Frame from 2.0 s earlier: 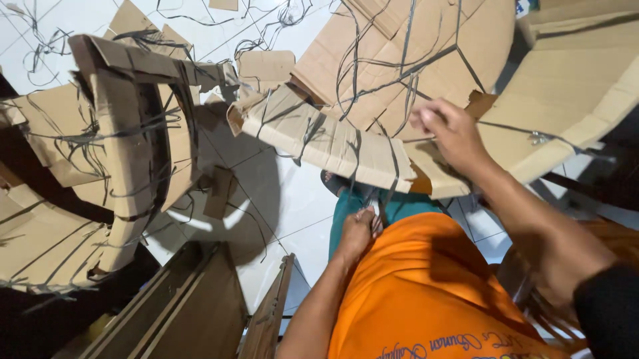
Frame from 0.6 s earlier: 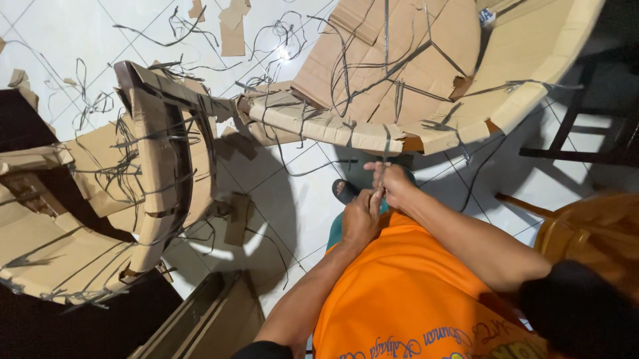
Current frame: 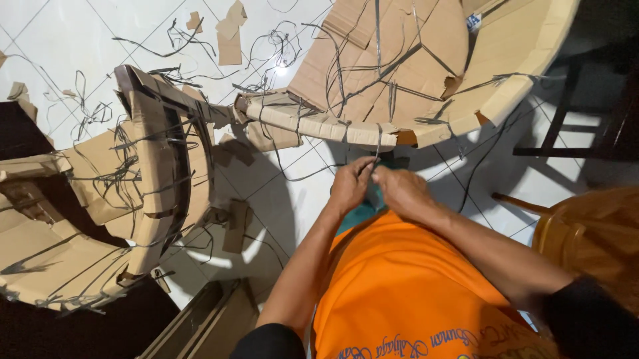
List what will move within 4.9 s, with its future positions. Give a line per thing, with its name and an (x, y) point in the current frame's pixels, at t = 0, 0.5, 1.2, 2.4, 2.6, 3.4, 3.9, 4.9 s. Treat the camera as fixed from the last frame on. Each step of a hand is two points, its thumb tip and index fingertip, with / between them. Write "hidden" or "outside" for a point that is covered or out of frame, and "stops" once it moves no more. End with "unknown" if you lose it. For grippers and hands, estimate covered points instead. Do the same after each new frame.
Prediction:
short black plastic string: (377, 150) (377, 140) (359, 117) (378, 125) (380, 124) (373, 123) (364, 125) (372, 127)
left hand: (370, 165)/(378, 158) (374, 145)/(379, 146) (361, 138)/(359, 138) (376, 139)/(380, 144) (376, 139)/(380, 144) (375, 138)/(372, 141) (380, 158)/(370, 145) (360, 133)/(363, 138)
right hand: (378, 180)/(380, 185) (377, 132)/(380, 134) (358, 110)/(357, 114) (382, 133)/(382, 131) (389, 136)/(389, 140) (365, 126)/(367, 124) (365, 131)/(369, 133) (379, 149)/(378, 137)

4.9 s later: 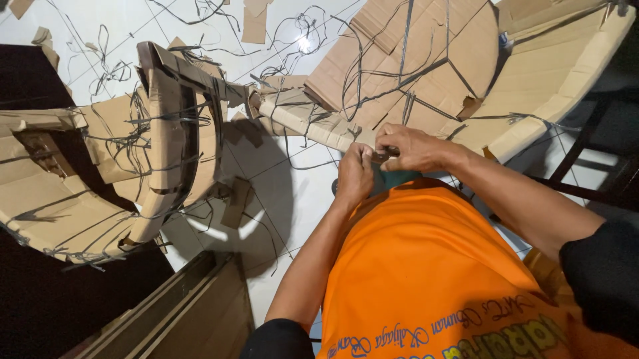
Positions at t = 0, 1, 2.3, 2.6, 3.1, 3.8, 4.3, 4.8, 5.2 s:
short black plastic string: (377, 153) (386, 153) (387, 152) (386, 152) (386, 149) (390, 134) stops
long black plastic string: (353, 73) (353, 73) (353, 73) (353, 73) (353, 73) (353, 73) (359, 76) (394, 65) (497, 57)
left hand: (367, 150)/(369, 155) (380, 156)/(383, 159) (369, 179)/(373, 183) (364, 181)/(368, 183) (392, 183)/(384, 190) (394, 129)/(385, 134) (390, 117)/(384, 126) (391, 124)/(384, 129) (388, 125)/(381, 131)
right hand: (383, 170)/(384, 157) (398, 149)/(399, 154) (399, 112)/(413, 118) (396, 129)/(403, 135) (409, 138)/(414, 137) (411, 102)/(410, 101) (371, 89)/(363, 90) (404, 62)/(405, 60) (544, 15)/(545, 22)

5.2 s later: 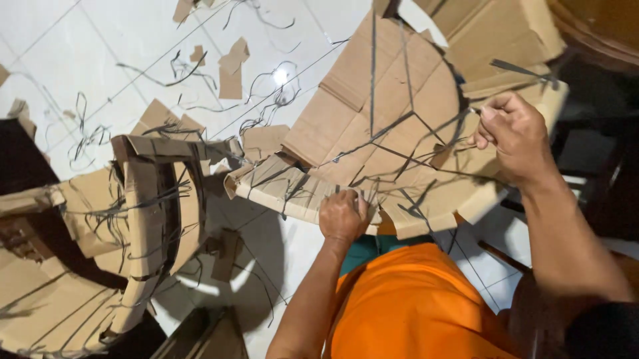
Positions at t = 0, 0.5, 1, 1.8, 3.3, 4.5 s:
long black plastic string: (449, 146) (459, 187) (401, 164) (437, 135) (521, 171) (499, 147)
left hand: (360, 196)/(355, 201) (450, 203)/(452, 178) (328, 145)/(332, 159) (319, 151)/(311, 167) (507, 174)/(505, 172) (505, 132)/(484, 140)
right hand: (485, 108)/(487, 113) (476, 179)/(468, 175) (465, 179)/(455, 183) (561, 103)/(544, 121) (552, 168)/(545, 177) (528, 161)/(532, 166)

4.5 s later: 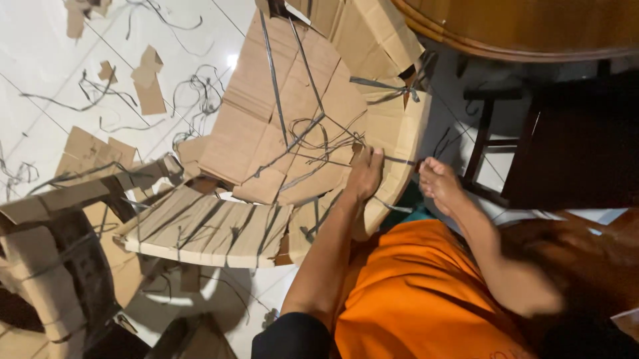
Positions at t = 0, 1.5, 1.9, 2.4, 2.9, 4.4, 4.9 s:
long black plastic string: (384, 158) (383, 177) (396, 169) (408, 173) (423, 169) (435, 160) (436, 157)
left hand: (380, 147)/(375, 148) (374, 109)/(376, 133) (397, 137)/(389, 130) (429, 181)/(424, 177) (431, 164)/(418, 172) (422, 170)/(424, 166) (435, 171)/(423, 171)
right hand: (419, 164)/(423, 169) (409, 167)/(407, 172) (408, 171)/(409, 177) (411, 171)/(409, 176) (433, 173)/(427, 176) (448, 164)/(446, 173) (449, 154)/(449, 164)

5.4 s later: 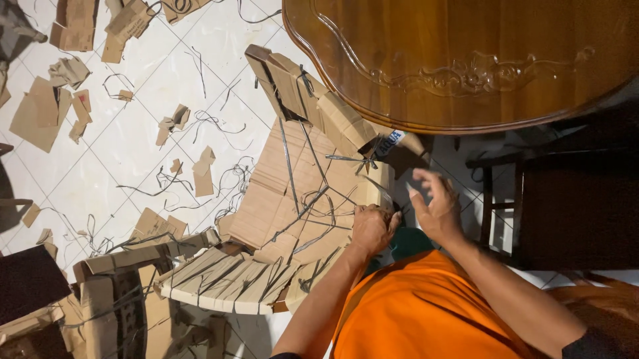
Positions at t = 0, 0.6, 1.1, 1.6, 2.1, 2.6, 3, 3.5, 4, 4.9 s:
long black plastic string: (393, 205) (395, 206) (393, 208) (392, 210) (393, 211) (394, 211) (393, 212) (390, 214) (386, 215) (377, 209)
left hand: (400, 216)/(389, 225) (398, 212)/(388, 224) (396, 209)/(386, 222) (393, 207)/(386, 220) (392, 208)/(388, 219) (391, 208)/(387, 220) (386, 205)/(385, 217) (386, 203)/(381, 216) (373, 199)/(375, 209) (375, 195)/(376, 204)
right hand: (413, 194)/(416, 173) (399, 211)/(397, 204) (405, 216)/(401, 215) (403, 217)/(400, 213) (402, 218)/(399, 214) (403, 218)/(400, 214) (403, 218)/(400, 213) (402, 217)/(399, 212) (406, 217)/(403, 215) (388, 219)/(382, 216)

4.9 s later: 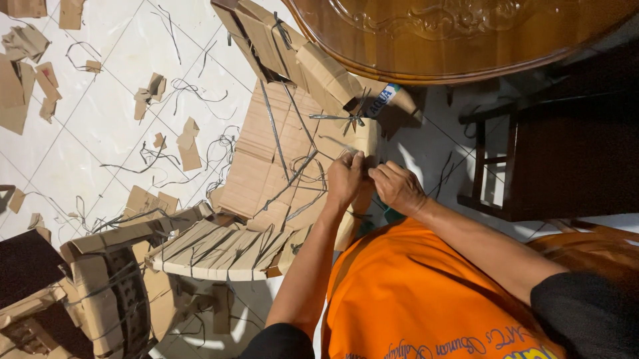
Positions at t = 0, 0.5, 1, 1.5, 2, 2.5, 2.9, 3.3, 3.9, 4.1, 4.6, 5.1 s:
long black plastic string: (365, 168) (361, 172) (364, 175) (361, 176) (361, 175) (351, 180) (347, 174) (350, 177) (357, 176) (361, 177) (368, 173) (382, 167)
left hand: (362, 152)/(364, 162) (356, 176)/(351, 164) (370, 181)/(365, 179) (368, 185)/(363, 187) (370, 194)/(360, 180) (340, 180)/(335, 194) (313, 174)/(306, 183) (317, 178)/(312, 190) (328, 177)/(331, 198) (353, 174)/(355, 181) (350, 160)/(357, 164) (377, 165)/(376, 165)
right hand: (377, 176)/(371, 174) (372, 181)/(370, 181) (370, 178)/(365, 179) (367, 179)/(364, 179) (369, 173)/(367, 173) (367, 176)/(366, 171) (383, 174)/(384, 175) (386, 174)/(386, 177) (387, 173)/(388, 177) (386, 174)/(387, 178) (386, 174)/(386, 178) (404, 156)/(408, 158)

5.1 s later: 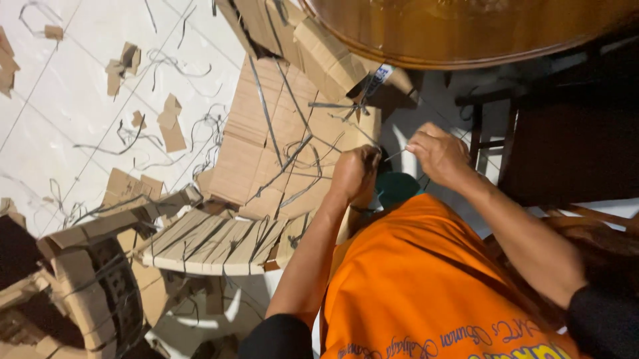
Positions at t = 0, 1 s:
right hand: (409, 148)/(412, 149) (381, 165)/(376, 142)

